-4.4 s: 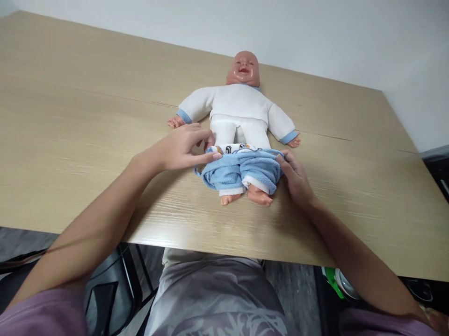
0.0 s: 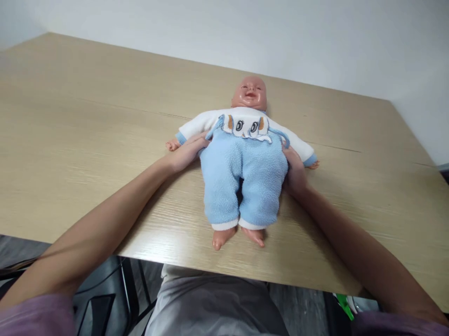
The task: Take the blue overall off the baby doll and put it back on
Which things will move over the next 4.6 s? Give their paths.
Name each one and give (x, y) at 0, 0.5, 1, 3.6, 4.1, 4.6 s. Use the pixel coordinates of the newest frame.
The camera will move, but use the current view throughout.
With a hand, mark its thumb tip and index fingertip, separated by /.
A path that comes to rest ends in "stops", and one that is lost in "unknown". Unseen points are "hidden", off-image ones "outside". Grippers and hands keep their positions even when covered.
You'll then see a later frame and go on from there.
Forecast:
left hand: (216, 143)/(213, 147) (218, 121)/(213, 131) (220, 135)/(220, 140) (220, 127)/(226, 131) unknown
right hand: (278, 145)/(276, 150) (280, 133)/(279, 143) (277, 144)/(274, 150) (279, 139)/(272, 144) stops

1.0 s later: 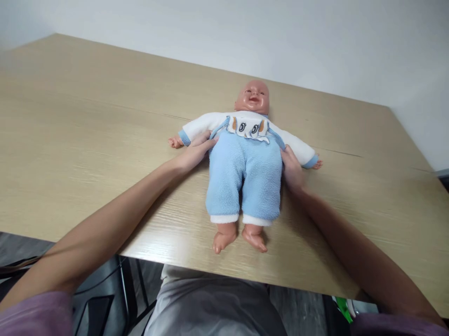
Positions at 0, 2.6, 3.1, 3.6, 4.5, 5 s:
left hand: (222, 137)/(222, 142) (222, 129)/(228, 133) unknown

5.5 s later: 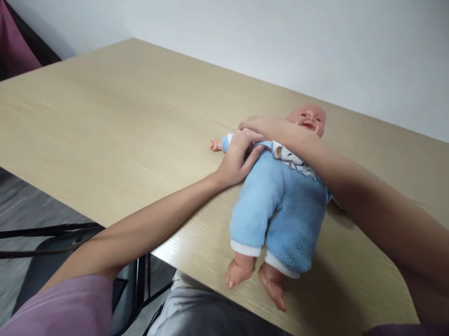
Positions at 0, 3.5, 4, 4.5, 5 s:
baby doll in white top: (289, 183) (278, 188) stops
blue fleece overall: (283, 203) (270, 203) (268, 203) (268, 204) (272, 201)
right hand: (247, 140)/(244, 133) (281, 144)/(276, 141) (281, 145)/(273, 141) (280, 145)/(273, 138) (291, 133)/(298, 144)

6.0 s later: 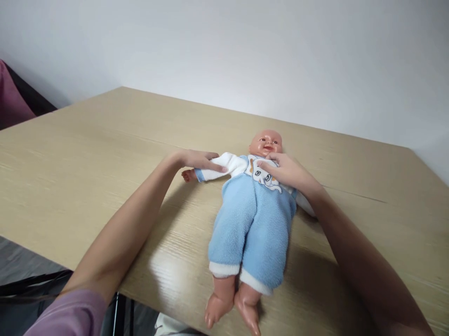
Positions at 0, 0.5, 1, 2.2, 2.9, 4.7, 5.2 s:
right hand: (258, 162)/(265, 169) (257, 162)/(263, 168) (257, 162)/(263, 168) (317, 216)/(322, 202) (297, 182)/(305, 173) unknown

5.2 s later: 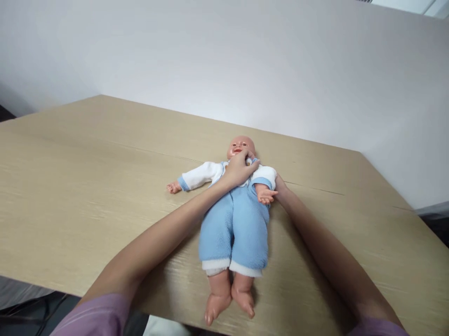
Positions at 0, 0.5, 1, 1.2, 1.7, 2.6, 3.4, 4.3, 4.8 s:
blue fleece overall: (235, 219) (235, 220) (235, 217) (235, 215) (237, 214) (237, 211) (239, 211) (238, 211) (239, 216)
left hand: (259, 162)/(254, 161) (257, 169)/(258, 166) (260, 171)/(259, 167) (260, 169)/(258, 166) (229, 173)/(229, 170) (211, 177)/(214, 184) (213, 175)/(209, 179) (216, 176)/(214, 177) (282, 197)/(285, 179)

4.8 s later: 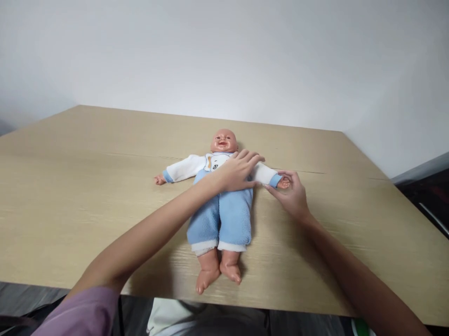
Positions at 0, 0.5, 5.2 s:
baby doll in white top: (223, 193) (224, 194) (209, 186)
blue fleece overall: (222, 204) (222, 207) (207, 200)
left hand: (260, 182)/(263, 164) (259, 174)/(259, 166) (221, 128)/(223, 130)
right hand: (267, 186)/(278, 174) (260, 189)/(267, 178) (249, 200)/(247, 199)

